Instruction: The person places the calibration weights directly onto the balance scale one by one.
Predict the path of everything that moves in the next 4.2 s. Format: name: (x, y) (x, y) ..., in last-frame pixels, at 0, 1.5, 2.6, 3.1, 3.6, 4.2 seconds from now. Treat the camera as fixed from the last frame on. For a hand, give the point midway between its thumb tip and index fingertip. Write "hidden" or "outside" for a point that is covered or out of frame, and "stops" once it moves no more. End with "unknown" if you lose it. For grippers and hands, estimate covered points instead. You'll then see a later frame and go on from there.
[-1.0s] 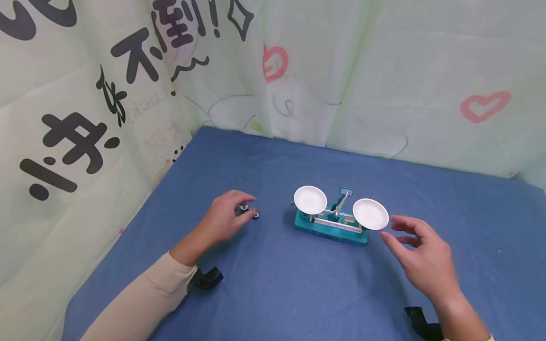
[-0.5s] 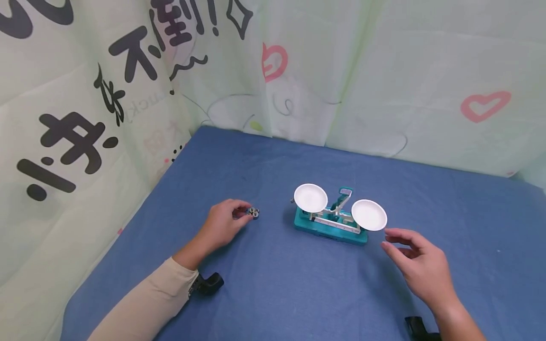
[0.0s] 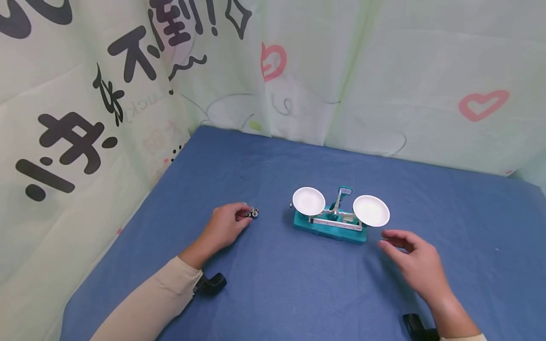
small metal calibration weight: (250, 210) (250, 210) (252, 210) (252, 210) (271, 202) (307, 191)
left hand: (260, 215) (259, 214) (259, 216) (259, 215) (280, 204) (316, 194)
right hand: (385, 234) (370, 233) stops

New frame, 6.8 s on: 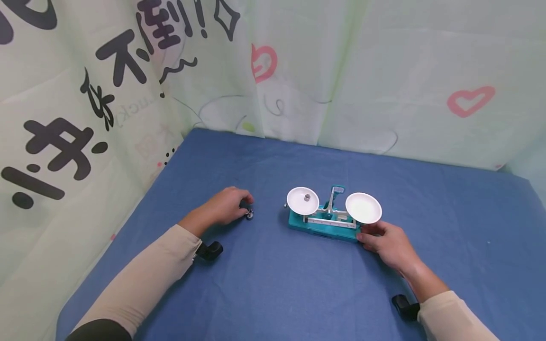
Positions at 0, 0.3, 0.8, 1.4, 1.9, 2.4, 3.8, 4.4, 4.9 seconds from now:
small metal calibration weight: hidden (249, 209) (249, 206) (270, 198) (286, 191) (298, 190) (302, 195) stops
left hand: (258, 207) (257, 210) (258, 206) (280, 200) (295, 194) (307, 193) (311, 191) (286, 185) (267, 198)

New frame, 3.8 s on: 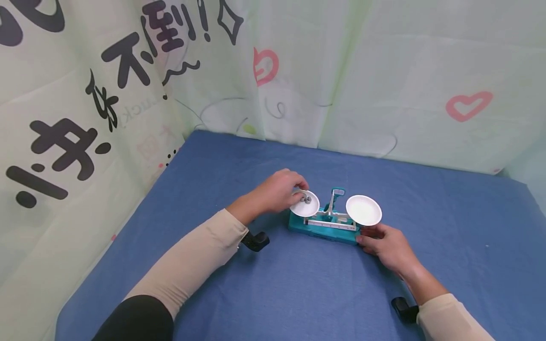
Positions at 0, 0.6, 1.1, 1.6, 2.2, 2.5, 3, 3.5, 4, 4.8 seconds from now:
small metal calibration weight: (251, 217) (251, 217) (251, 217) (251, 217) (251, 215) (252, 215) (259, 212) (278, 201) (294, 194) (297, 197)
left hand: (312, 194) (287, 187) (267, 200) (261, 213) (261, 217) (261, 218) (268, 214) (287, 203) (304, 197) (306, 199)

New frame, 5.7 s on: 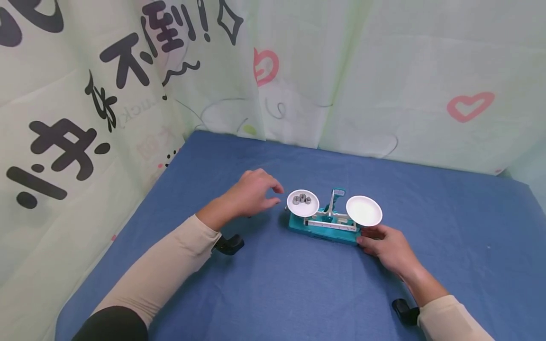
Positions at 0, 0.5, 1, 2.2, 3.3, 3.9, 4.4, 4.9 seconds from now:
small metal calibration weight: hidden hidden hidden (251, 208) (261, 209) (279, 204) (298, 199) hidden
left hand: (288, 198) (269, 205) (261, 211) (261, 208) (270, 210) (287, 207) (305, 203) (311, 203)

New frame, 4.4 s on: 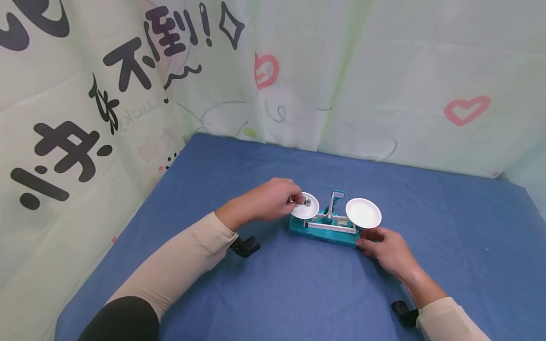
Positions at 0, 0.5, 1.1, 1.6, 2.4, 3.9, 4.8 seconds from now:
larger metal calibration weight: hidden hidden hidden hidden hidden (236, 211) (316, 195)
left hand: (305, 205) (311, 205) (311, 204) (312, 203) (290, 201) (249, 212) (324, 198)

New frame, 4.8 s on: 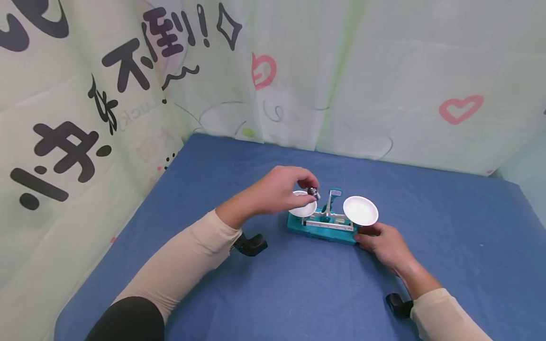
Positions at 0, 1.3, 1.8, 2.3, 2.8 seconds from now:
larger metal calibration weight: (314, 193) (365, 203) (364, 205) stops
left hand: (322, 195) (372, 208) (369, 208) (373, 206) (362, 200)

